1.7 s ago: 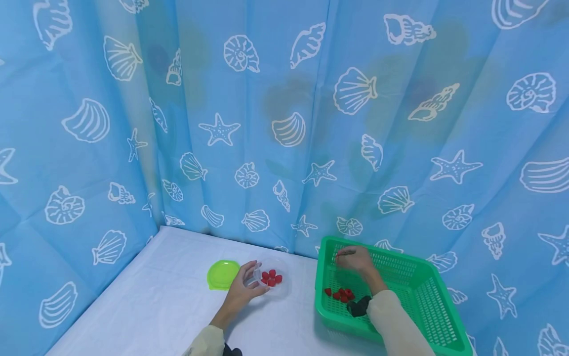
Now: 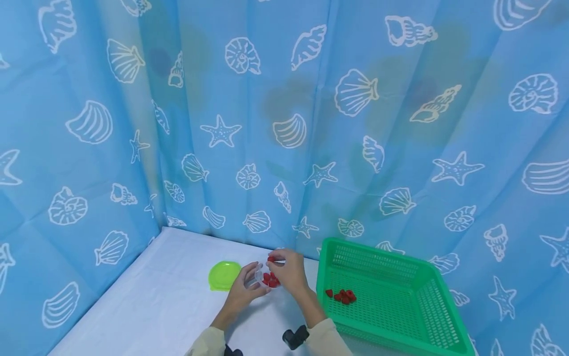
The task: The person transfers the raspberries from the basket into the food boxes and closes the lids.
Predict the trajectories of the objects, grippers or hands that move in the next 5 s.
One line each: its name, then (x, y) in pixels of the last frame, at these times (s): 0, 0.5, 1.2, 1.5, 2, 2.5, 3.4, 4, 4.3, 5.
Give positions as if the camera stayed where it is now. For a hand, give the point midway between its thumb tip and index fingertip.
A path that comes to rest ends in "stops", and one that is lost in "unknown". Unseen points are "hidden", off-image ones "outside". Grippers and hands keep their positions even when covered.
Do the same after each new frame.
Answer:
red raspberry: (271, 259) (272, 270) stops
red raspberry: (349, 293) (349, 293) (349, 293) (349, 293) (349, 293) (349, 293) (349, 293) (349, 292) (349, 291) (347, 269)
right hand: (272, 255) (272, 266) (273, 272) (273, 272) (280, 246) (329, 233) (351, 283) (350, 287) (350, 285) (346, 266)

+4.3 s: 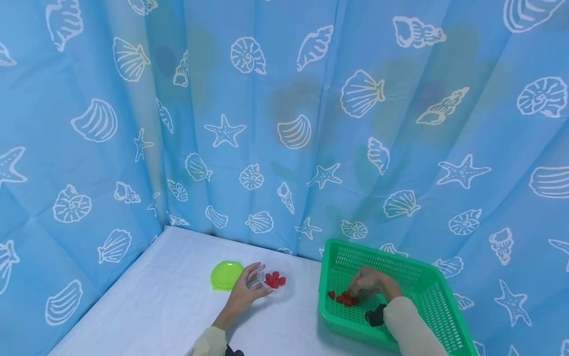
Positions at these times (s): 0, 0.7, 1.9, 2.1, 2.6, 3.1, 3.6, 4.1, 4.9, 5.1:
red raspberry: (352, 294) (350, 271) (305, 242) (291, 249) (275, 270) (274, 276) (274, 276) (276, 278) hidden hidden
right hand: (353, 288) (349, 268) (306, 239) (293, 245) (277, 266) (275, 270) (275, 271) (284, 250) (343, 241) (350, 255)

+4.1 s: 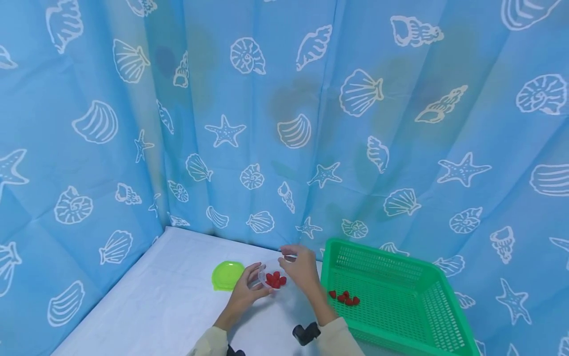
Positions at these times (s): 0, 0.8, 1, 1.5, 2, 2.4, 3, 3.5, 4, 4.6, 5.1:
red raspberry: (356, 301) (356, 301) (356, 301) (356, 301) (356, 301) (356, 300) (357, 290) (354, 269) (345, 240) (299, 243) (273, 260)
right hand: (284, 250) (344, 240) (350, 254) (366, 278) (358, 289) (358, 291) (361, 278) (355, 261) (345, 238) (300, 241) (275, 256)

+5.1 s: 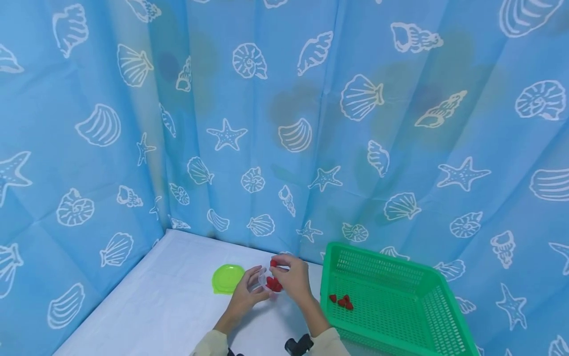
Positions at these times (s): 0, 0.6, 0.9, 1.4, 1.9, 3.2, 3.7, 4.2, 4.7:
red raspberry: (274, 263) (274, 276) (273, 278) (274, 280) (275, 281) hidden hidden hidden hidden
red raspberry: (346, 298) (346, 298) (346, 298) (346, 298) hidden (347, 297) (347, 297) (348, 294) (350, 276)
right hand: (275, 259) (275, 271) (275, 273) (275, 270) (297, 237) (354, 288) (348, 290) (352, 286) (350, 268)

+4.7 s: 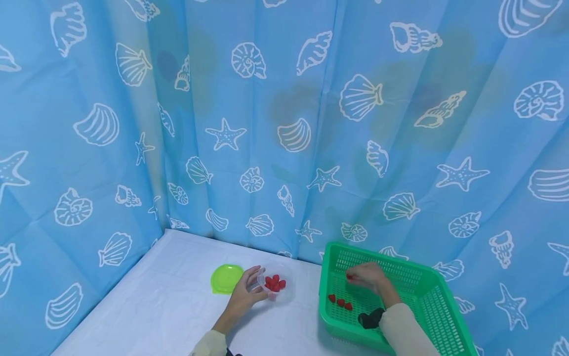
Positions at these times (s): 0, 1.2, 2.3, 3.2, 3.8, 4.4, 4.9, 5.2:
red raspberry: (349, 276) (301, 245) (275, 277) (273, 280) (275, 282) hidden hidden hidden
right hand: (349, 268) (302, 242) (276, 272) (276, 275) (299, 238) (334, 240) (347, 251) (352, 271)

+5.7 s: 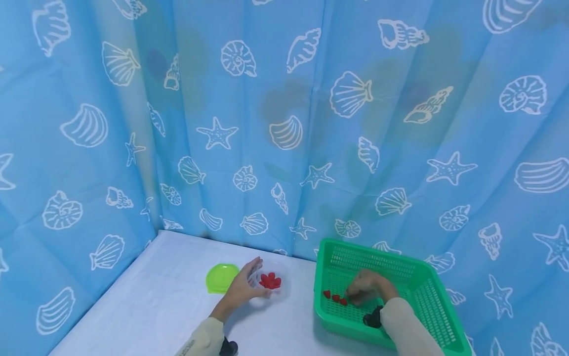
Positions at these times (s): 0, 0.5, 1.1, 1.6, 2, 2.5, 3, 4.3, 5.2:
red raspberry: (343, 302) (343, 302) (343, 301) (343, 299) (346, 293) (347, 279) (342, 252) (273, 267) (271, 278)
right hand: (350, 290) (345, 293) (347, 291) (346, 290) (349, 286) (347, 272) (343, 249) (275, 262) (273, 272)

